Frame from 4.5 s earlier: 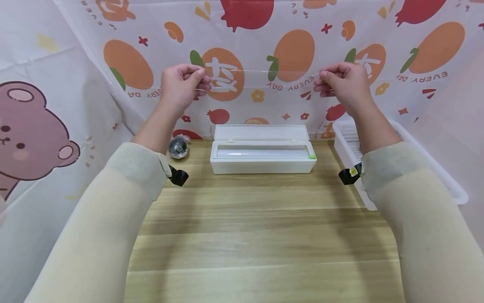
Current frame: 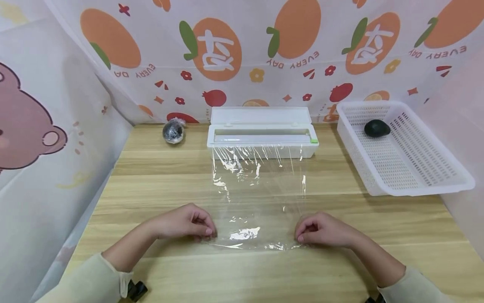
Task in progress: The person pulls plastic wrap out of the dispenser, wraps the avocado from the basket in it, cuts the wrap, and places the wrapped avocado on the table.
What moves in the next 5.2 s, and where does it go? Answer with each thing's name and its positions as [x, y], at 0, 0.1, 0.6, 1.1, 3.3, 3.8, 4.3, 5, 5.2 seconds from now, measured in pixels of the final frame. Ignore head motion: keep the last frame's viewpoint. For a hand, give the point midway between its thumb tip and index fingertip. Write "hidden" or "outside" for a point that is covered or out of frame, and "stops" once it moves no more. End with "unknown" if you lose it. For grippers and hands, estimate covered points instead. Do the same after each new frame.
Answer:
dark green avocado: [377, 129] [377, 129] [377, 129] [377, 129] [377, 129] [373, 133] [384, 121] [328, 142] [299, 163]
left hand: [199, 235] [199, 238] [198, 241] [197, 246] stops
right hand: [286, 241] [286, 240] [290, 252] [289, 249] unknown

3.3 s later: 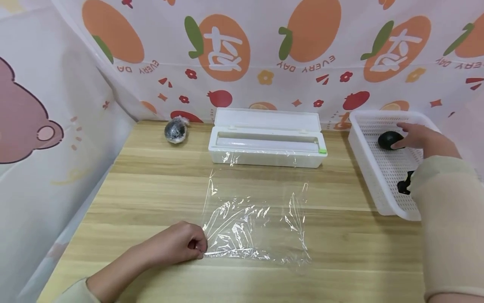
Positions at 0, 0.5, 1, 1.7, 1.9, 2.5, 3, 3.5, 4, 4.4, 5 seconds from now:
dark green avocado: [390, 141] [390, 148] [405, 137] [342, 163] [306, 185] [264, 211] [254, 227] [248, 235] [250, 234] [251, 233] [250, 230]

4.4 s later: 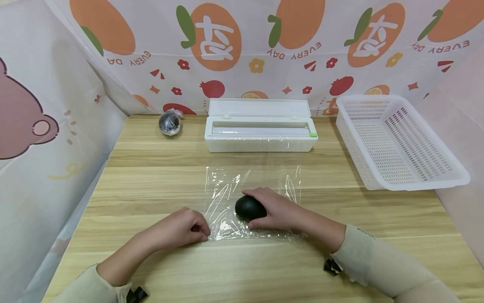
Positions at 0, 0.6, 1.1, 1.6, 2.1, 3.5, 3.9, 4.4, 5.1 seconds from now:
clear plastic wrap sheet: [254, 194] [254, 193] [254, 190] [255, 182] [255, 181] [253, 171] stops
dark green avocado: [251, 209] [250, 207] [251, 207] [251, 204] [249, 204] [248, 199] stops
left hand: [193, 241] [193, 241] [196, 232] [199, 210] [198, 207] [233, 197] [235, 195] stops
right hand: [232, 210] [233, 208] [236, 206] [236, 204] [234, 213] [239, 194] [238, 216] [241, 206] [240, 197]

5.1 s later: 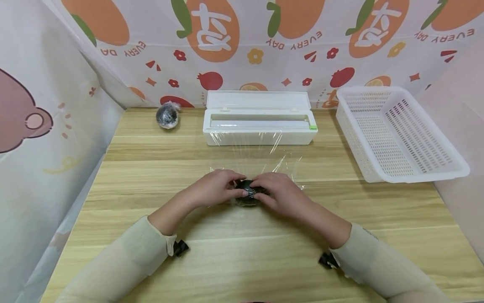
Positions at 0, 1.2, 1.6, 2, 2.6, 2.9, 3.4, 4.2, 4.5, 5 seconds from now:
clear plastic wrap sheet: [253, 165] [256, 161] [256, 160] [256, 159] [256, 157] [257, 156] stops
dark green avocado: [248, 191] [252, 186] [251, 185] [252, 184] [252, 182] [252, 181] [253, 178] [252, 175] stops
left hand: [235, 186] [236, 185] [237, 183] [235, 180] [238, 185] [238, 182] [237, 176] [236, 172] [239, 176] [238, 171]
right hand: [239, 192] [239, 183] [240, 185] [239, 183] [239, 181] [241, 179] [241, 179] [242, 174] [241, 173] [249, 161]

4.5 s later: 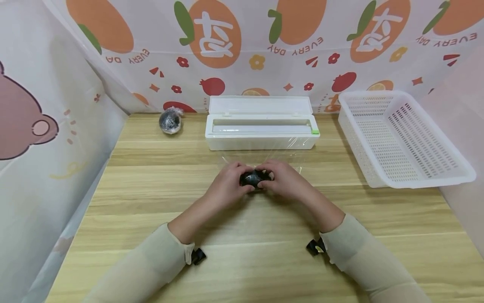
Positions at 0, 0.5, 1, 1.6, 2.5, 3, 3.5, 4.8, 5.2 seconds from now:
dark green avocado: [254, 178] [254, 177] [254, 175] [254, 175] [258, 172] [257, 170] [257, 168] [255, 162] [255, 161]
left hand: [241, 180] [240, 175] [240, 172] [239, 173] [245, 174] [245, 168] [245, 166] [241, 163] [241, 161]
right hand: [244, 178] [251, 165] [249, 169] [245, 175] [248, 169] [252, 159] [244, 168] [245, 159] [248, 155]

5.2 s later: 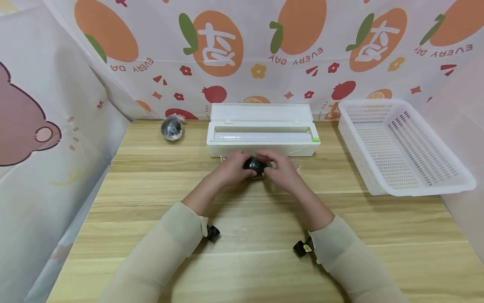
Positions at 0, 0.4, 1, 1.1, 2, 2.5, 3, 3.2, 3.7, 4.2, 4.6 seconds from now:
left hand: [242, 168] [242, 166] [234, 161] [236, 162] [240, 161] [239, 161] [236, 162] [234, 162] [234, 161] [239, 162] [239, 161]

